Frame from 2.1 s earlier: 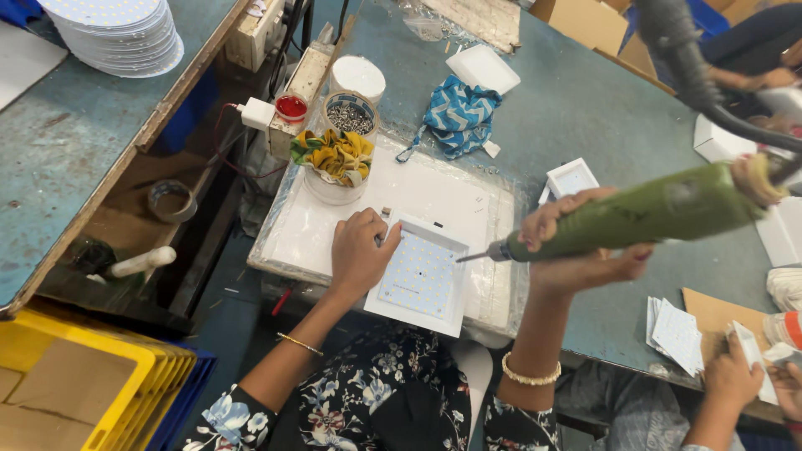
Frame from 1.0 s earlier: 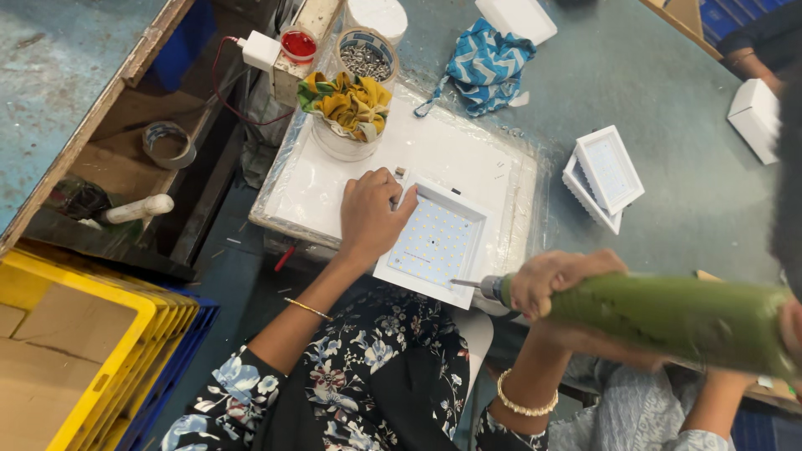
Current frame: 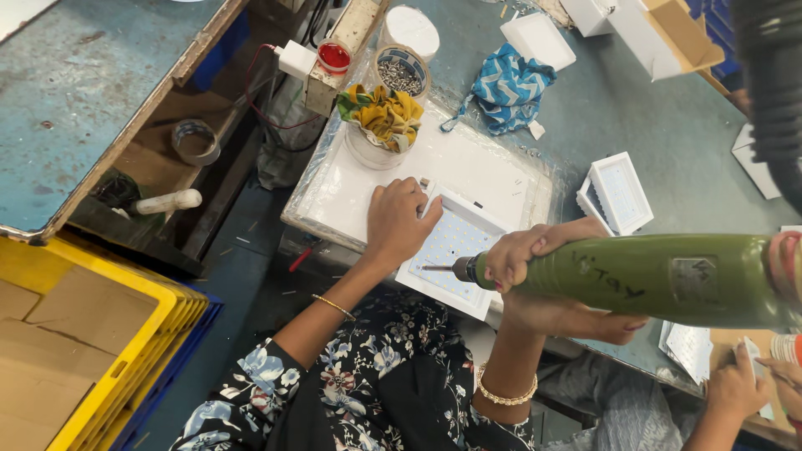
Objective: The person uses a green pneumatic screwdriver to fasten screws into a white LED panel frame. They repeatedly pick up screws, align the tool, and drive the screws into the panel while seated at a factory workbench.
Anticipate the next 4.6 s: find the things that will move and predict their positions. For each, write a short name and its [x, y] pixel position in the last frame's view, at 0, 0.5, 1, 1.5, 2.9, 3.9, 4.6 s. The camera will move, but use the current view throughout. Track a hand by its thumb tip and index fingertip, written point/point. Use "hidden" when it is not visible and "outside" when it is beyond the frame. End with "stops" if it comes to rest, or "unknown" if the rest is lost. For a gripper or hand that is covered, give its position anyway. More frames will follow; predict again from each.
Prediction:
green electric screwdriver: [633, 276] [619, 291] [584, 294] [639, 150] [640, 162] [638, 204] [619, 151]
right hand: [666, 345]/[549, 254] [643, 359]/[532, 263] [601, 348]/[506, 262] [674, 194]/[571, 154] [674, 214]/[571, 161] [646, 254]/[562, 189] [634, 190]/[557, 148]

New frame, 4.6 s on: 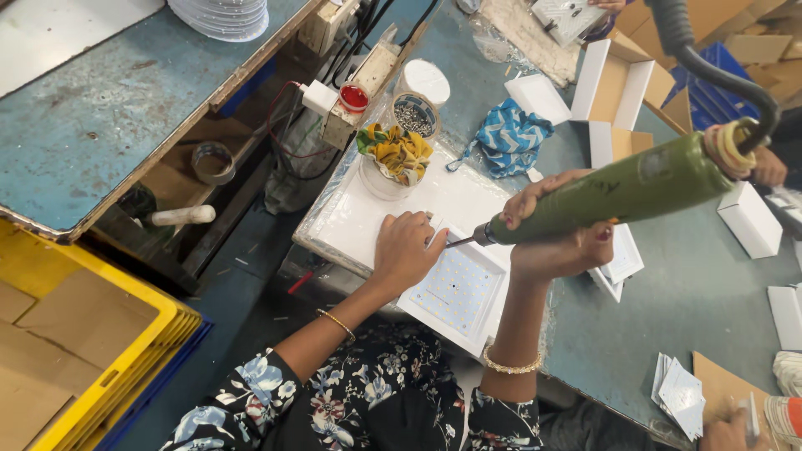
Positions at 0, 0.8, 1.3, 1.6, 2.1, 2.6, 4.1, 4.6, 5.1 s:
green electric screwdriver: [608, 195] [614, 198] [635, 209] [651, 198] [673, 205] [681, 213] [629, 216] [638, 222] [619, 233]
left hand: [445, 235]/[429, 247] [447, 234]/[429, 247] [444, 233]/[429, 238] [450, 264]/[456, 238] [455, 266]/[453, 257] [455, 266]/[456, 260] [440, 234]/[424, 247] stops
right hand: [621, 230]/[554, 190] [640, 235]/[559, 198] [663, 249]/[577, 207] [681, 241]/[589, 198] [715, 257]/[601, 203] [730, 269]/[613, 211] [656, 258]/[571, 209] [658, 267]/[573, 215] [636, 275]/[557, 220]

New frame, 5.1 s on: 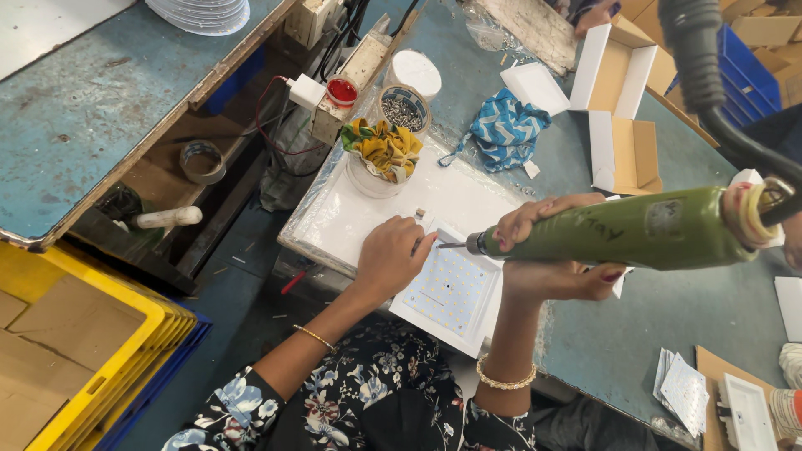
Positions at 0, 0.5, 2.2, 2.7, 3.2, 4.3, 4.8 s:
green electric screwdriver: [614, 232] [608, 224] [669, 230] outside stops
white square LED panel: [447, 287] [450, 284] [67, 123] stops
white square LED panel: [617, 273] [617, 273] [617, 273] [617, 273] [614, 233] [462, 254] [458, 264]
yellow and green cloth: [382, 147] [382, 147] [382, 147] [382, 147] [382, 147] [397, 150] [376, 131]
right hand: [631, 278]/[550, 219] [619, 271]/[540, 215] [678, 253]/[585, 217] [619, 199]/[616, 162] [599, 255]/[607, 253] [434, 302]/[447, 285] [405, 209]/[415, 171]

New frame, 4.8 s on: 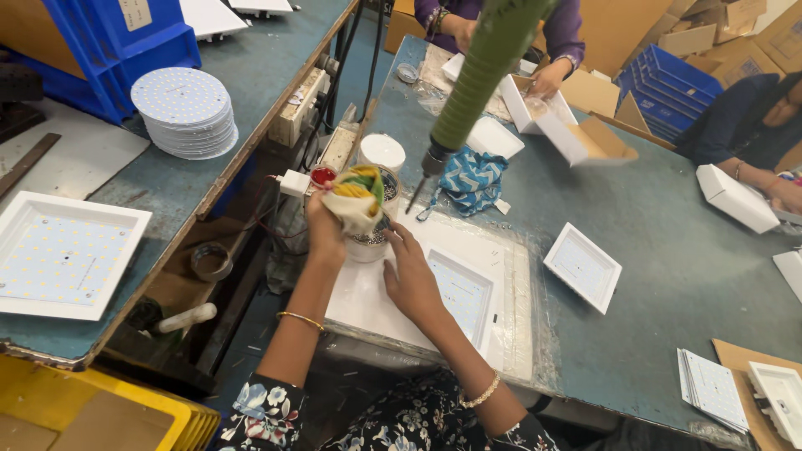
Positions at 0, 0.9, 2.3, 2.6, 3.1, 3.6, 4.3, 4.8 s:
yellow and green cloth: [355, 200] [317, 240] [317, 239] [319, 240] [317, 242] [343, 219] [387, 226] [400, 229]
bunch of small metal screws: hidden hidden [371, 214] [440, 217] [506, 256] [519, 262] stops
left hand: [328, 184]/[337, 184] [300, 235]/[311, 224] [297, 230]/[312, 219] [298, 229]/[313, 216] [296, 230]/[311, 217] [315, 201]/[322, 208] [382, 235]/[392, 215] [402, 248]/[401, 210]
right hand: [387, 262]/[388, 229] [354, 237]/[345, 234] [370, 219]/[362, 215] [444, 219]/[436, 218] [488, 256]/[485, 251] [519, 258]/[507, 248] [526, 257]/[517, 252] [536, 281]/[536, 275]

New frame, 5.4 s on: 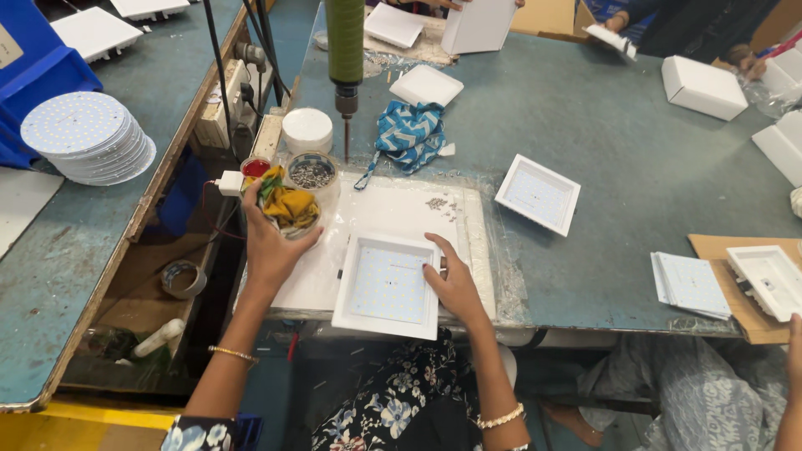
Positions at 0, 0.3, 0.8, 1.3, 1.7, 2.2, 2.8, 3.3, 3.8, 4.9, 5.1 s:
green electric screwdriver: [345, 44] [345, 44] [345, 44] [345, 44] [345, 44] [345, 44] [345, 44] [345, 44] [345, 44] [398, 177] [401, 184]
left hand: [322, 229]/[258, 177] [361, 263]/[329, 214] [400, 321]/[405, 270] [398, 323]/[407, 273] [399, 322]/[407, 273] [396, 314]/[401, 263] [375, 242]/[384, 229] [455, 213]/[457, 210] [453, 205]/[451, 202] [388, 278]/[399, 268] [382, 286]/[393, 276]
right hand: [428, 268]/[429, 236] [426, 268]/[429, 233] [433, 263]/[436, 238] [435, 261]/[433, 240] [436, 262]/[433, 242] [437, 267]/[438, 245] [425, 315]/[421, 317] [510, 321]/[496, 324] [464, 80]/[474, 68] [419, 134]/[402, 127] [419, 144]/[410, 135]

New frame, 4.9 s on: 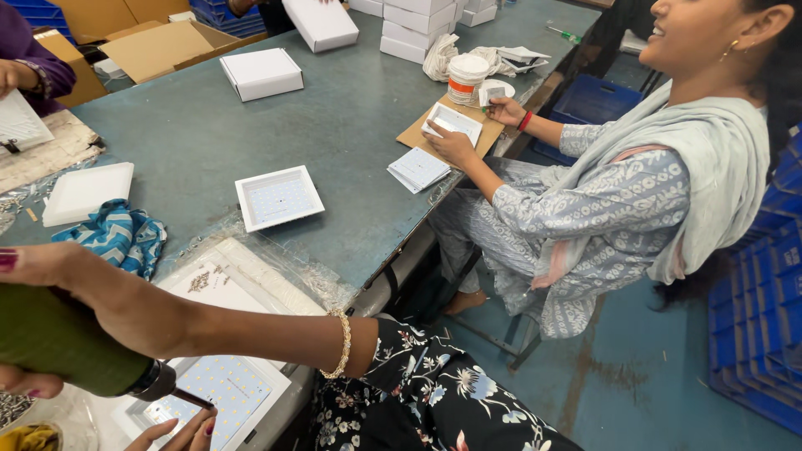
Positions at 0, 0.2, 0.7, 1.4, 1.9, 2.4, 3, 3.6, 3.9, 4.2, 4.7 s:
green electric screwdriver: [63, 345] [65, 352] [72, 361] outside outside [65, 273] [85, 270] [100, 268] [101, 270] [87, 249] [123, 203]
white square LED panel: [215, 398] [215, 398] [215, 398] [215, 398] [215, 398] [212, 402] [204, 399] [193, 396] [189, 399] [184, 407] [171, 411]
left hand: [218, 396]/[218, 378] [218, 410]/[217, 392] [215, 428]/[216, 411] [211, 407]/[157, 388] [211, 382]/[171, 366] [239, 399]/[214, 372] [238, 396]/[211, 368] [238, 394]/[211, 368] [239, 394]/[212, 369] [229, 388]/[207, 367] [199, 291]/[198, 286]
right hand: [59, 281]/[31, 290] [67, 291]/[42, 293] [64, 299]/[39, 307] [42, 259]/outside [84, 247]/[18, 301] [134, 259]/[94, 280] [142, 266]/[101, 285] [157, 268]/[112, 284] [155, 270]/[113, 288] [153, 236]/[102, 266] [207, 192]/[156, 227]

